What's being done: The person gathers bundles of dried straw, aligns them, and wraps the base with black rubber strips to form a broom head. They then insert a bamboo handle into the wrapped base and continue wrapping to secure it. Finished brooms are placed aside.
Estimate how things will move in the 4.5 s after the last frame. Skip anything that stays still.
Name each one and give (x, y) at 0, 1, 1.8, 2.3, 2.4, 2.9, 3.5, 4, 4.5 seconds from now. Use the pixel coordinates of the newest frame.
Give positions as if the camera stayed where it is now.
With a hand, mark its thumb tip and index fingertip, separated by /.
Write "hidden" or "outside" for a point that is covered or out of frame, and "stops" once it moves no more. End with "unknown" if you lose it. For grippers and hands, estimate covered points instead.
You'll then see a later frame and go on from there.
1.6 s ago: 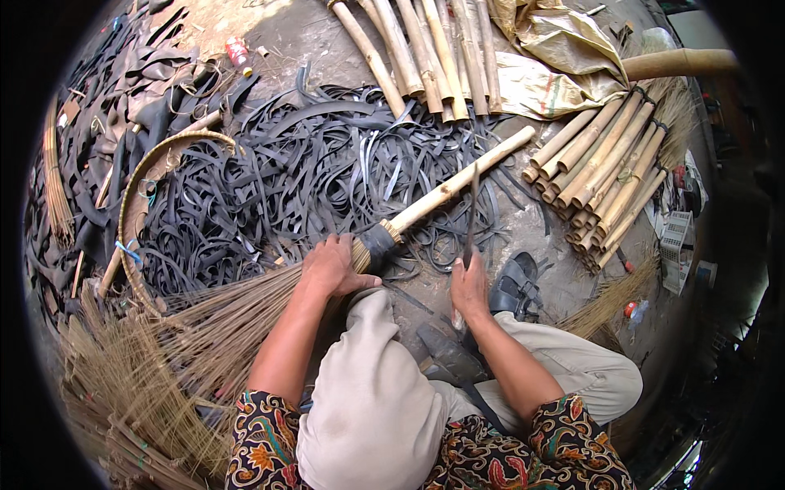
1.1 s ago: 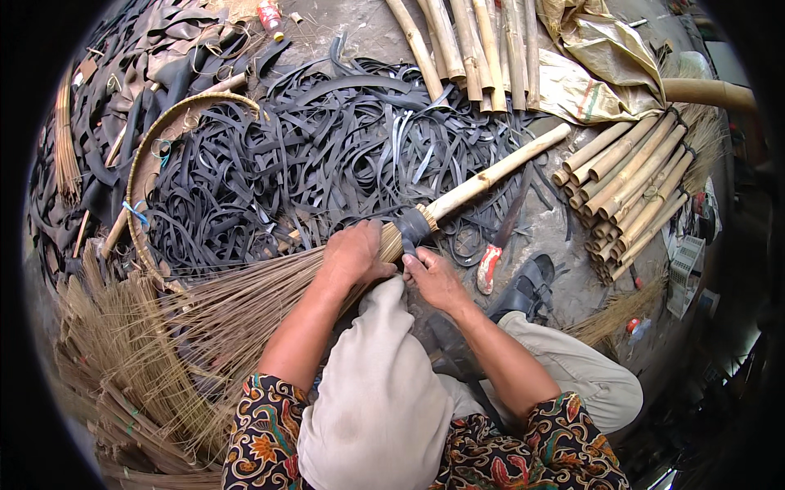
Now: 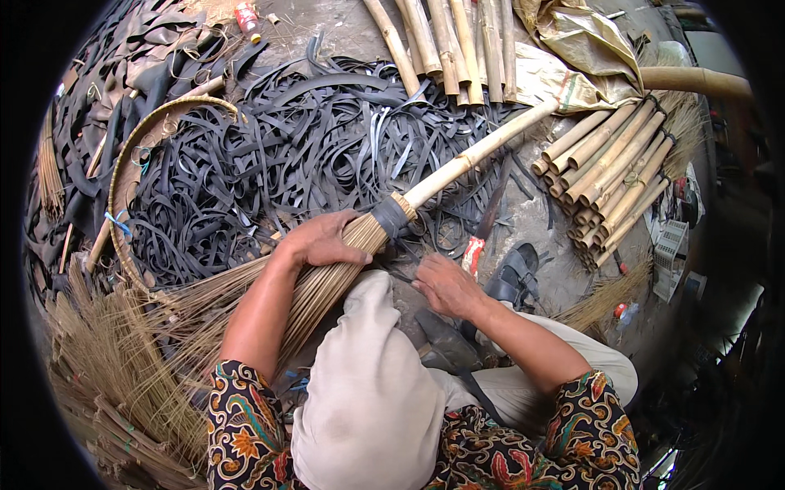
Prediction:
straw broom with bamboo handle: (395, 212) (401, 208) (396, 204) (408, 210) (421, 226) (419, 221) (413, 210) (410, 210) (405, 207)
black rubber strip: (391, 225) (415, 228) (376, 227) (384, 241) (391, 255) (389, 244) (390, 231) (381, 226) (384, 238)
left hand: (367, 262)/(362, 224) (374, 261)/(353, 221) (375, 252)/(354, 210) (376, 262)/(364, 225) (383, 280)/(378, 240) (387, 273)/(374, 239) (388, 252)/(370, 224) (378, 257)/(360, 220) (377, 252)/(356, 224)
right hand: (418, 286)/(422, 281) (435, 241)/(432, 242) (377, 221)/(376, 237) (411, 273)/(412, 278) (408, 254)/(410, 255) (409, 233)/(415, 222) (397, 226)/(393, 244) (387, 230)/(382, 245) (400, 261)/(396, 277)

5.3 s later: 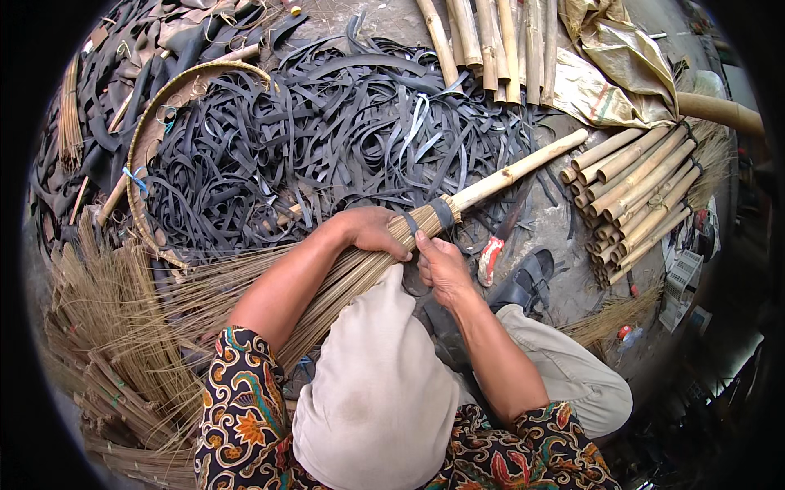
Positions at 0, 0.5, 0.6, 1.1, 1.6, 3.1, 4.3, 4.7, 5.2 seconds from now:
straw broom with bamboo handle: (442, 212) (429, 193) (429, 192) (438, 210) (437, 209) (426, 199) (445, 202) (440, 202) (435, 200)
black rubber strip: (412, 225) (401, 209) (401, 209) (408, 224) (405, 219) (404, 232) (408, 212) stops
left hand: (408, 258)/(398, 230) (397, 227)/(380, 201) (397, 228)/(380, 201) (411, 251)/(398, 232) (399, 254)/(386, 199) (408, 234)/(381, 206) (420, 243)/(395, 214) (421, 236)/(387, 208) (414, 229)/(390, 208)
right hand: (419, 227)/(423, 247) (404, 219)/(400, 239) (408, 230)/(403, 244) (419, 234)/(419, 245) (412, 221)/(419, 245) (436, 311)/(428, 320) (416, 206)/(425, 206) (436, 235)/(446, 236) (411, 241)/(422, 238)

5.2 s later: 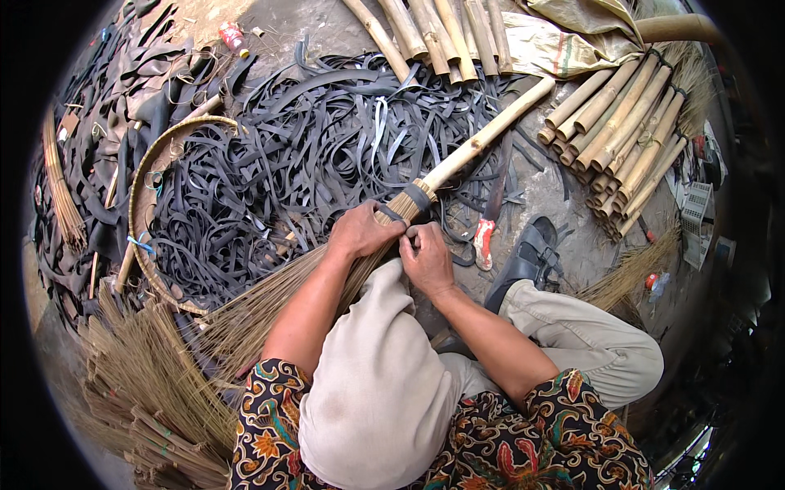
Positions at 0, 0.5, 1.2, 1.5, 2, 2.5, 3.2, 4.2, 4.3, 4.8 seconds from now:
straw broom with bamboo handle: (417, 196) (414, 196) (232, 276) (176, 483) outside (163, 300) hidden hidden hidden outside
black rubber strip: (394, 216) (391, 216) (173, 310) (147, 464) hidden (109, 283) hidden hidden hidden outside
left hand: (402, 228)/(377, 214) (402, 232)/(374, 207) (239, 281)/(187, 215) (98, 220)/(102, 181) (134, 102)/(143, 92) (149, 125)/(149, 144) (213, 131)/(196, 94) (190, 143)/(186, 82) (157, 223)/(145, 80) (515, 400)/(546, 282)
right hand: (403, 241)/(412, 235) (414, 232)/(424, 221) (291, 190)/(288, 143) (210, 218)/(225, 141) (237, 231)/(257, 173) (398, 263)/(408, 240) (465, 34)/(485, 40) (548, 86)/(557, 89) (532, 76)/(543, 76) (441, 68)/(457, 57)

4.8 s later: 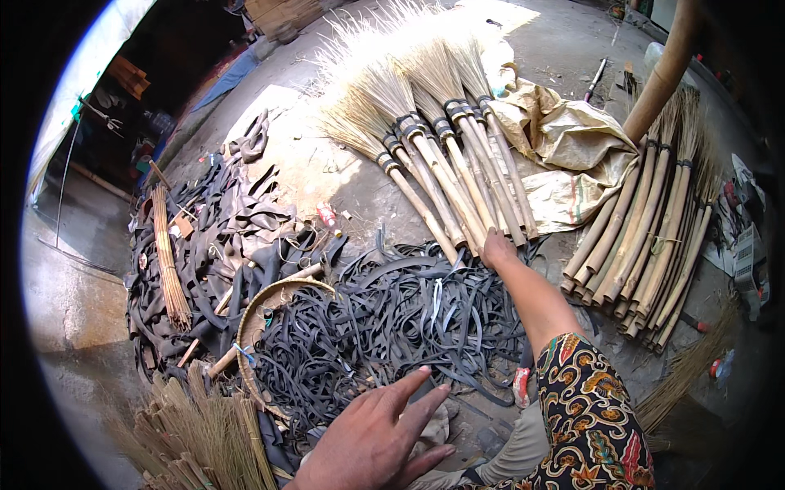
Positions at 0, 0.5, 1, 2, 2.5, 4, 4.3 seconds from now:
straw broom with bamboo handle: (412, 131) (374, 157) (406, 60) (521, 114) stops
black rubber strip: (406, 120) (360, 147) (391, 36) hidden hidden hidden hidden
loose bundle of dried straw: hidden hidden hidden (673, 398) (658, 409) (671, 409) (680, 404)
left hand: (445, 451)/(446, 386) (443, 413)/(435, 349) (470, 418)/(465, 357) (433, 368)/(429, 324) (360, 329)/(360, 310) (340, 332)/(335, 320) (348, 333)/(343, 320)
right hand: (480, 249)/(493, 235) (472, 246)/(473, 238) (486, 228)/(494, 222) (595, 372)/(597, 370) (634, 416)/(644, 429) (643, 413)/(641, 418) (655, 404)/(648, 411)

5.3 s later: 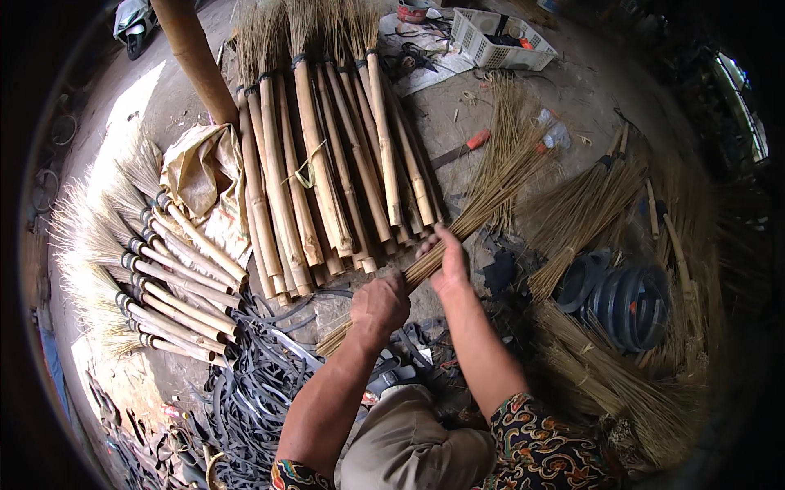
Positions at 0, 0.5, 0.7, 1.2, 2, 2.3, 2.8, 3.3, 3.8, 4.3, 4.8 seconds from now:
loose bundle of dried straw: (456, 230) (357, 242) (252, 215) (194, 217) (118, 302) (155, 293) (153, 295) (180, 297) (174, 294) (265, 301) (376, 363)
left hand: (401, 290)/(392, 283) (191, 379)/(186, 371) (161, 411)/(153, 404) (191, 415)/(181, 412) (232, 421)/(228, 429) (269, 416)/(263, 422) (269, 392)/(264, 395) (289, 395)/(282, 398) (268, 375)/(260, 373) (347, 365)/(327, 356) (395, 323)/(373, 307)
right hand: (443, 220)/(440, 229) (534, 173)/(533, 176) (534, 188)/(531, 191) (517, 206)/(512, 219) (246, 246)/(248, 240) (254, 238)/(259, 236) (257, 292)/(257, 287) (235, 268)/(239, 256) (235, 329)/(227, 302) (268, 353)/(261, 333) (344, 343)/(329, 319)

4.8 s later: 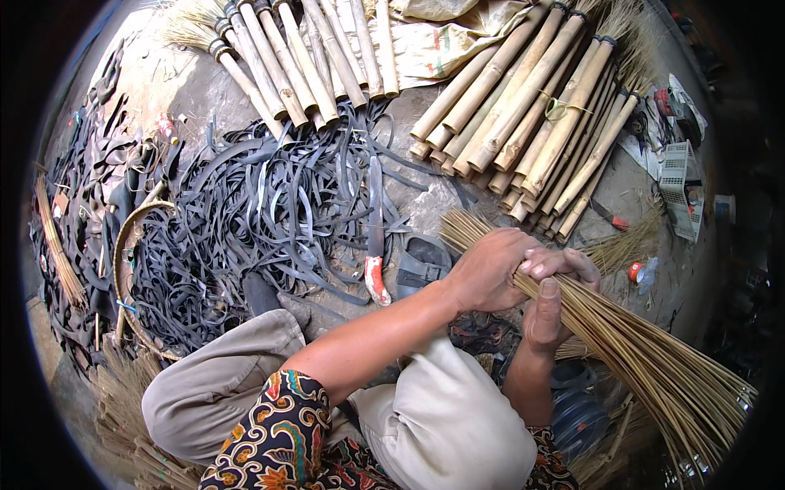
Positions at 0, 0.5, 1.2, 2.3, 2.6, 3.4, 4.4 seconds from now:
loose bundle of dried straw: (601, 325) (581, 109) (359, 75) (439, 69) (594, 215) (563, 273) hidden
left hand: (534, 282)/(540, 256) (531, 204)/(519, 214) (407, 123)/(391, 153) (503, 188)/(481, 204) (518, 276)/(507, 240) (122, 277)/(138, 272) (215, 423)/(218, 414)
right hand: (557, 276)/(571, 247) (511, 251)/(546, 215) (609, 260)/(619, 266) (447, 270)/(484, 238) (513, 296)/(516, 294) (522, 298)/(550, 308) (454, 18)/outside

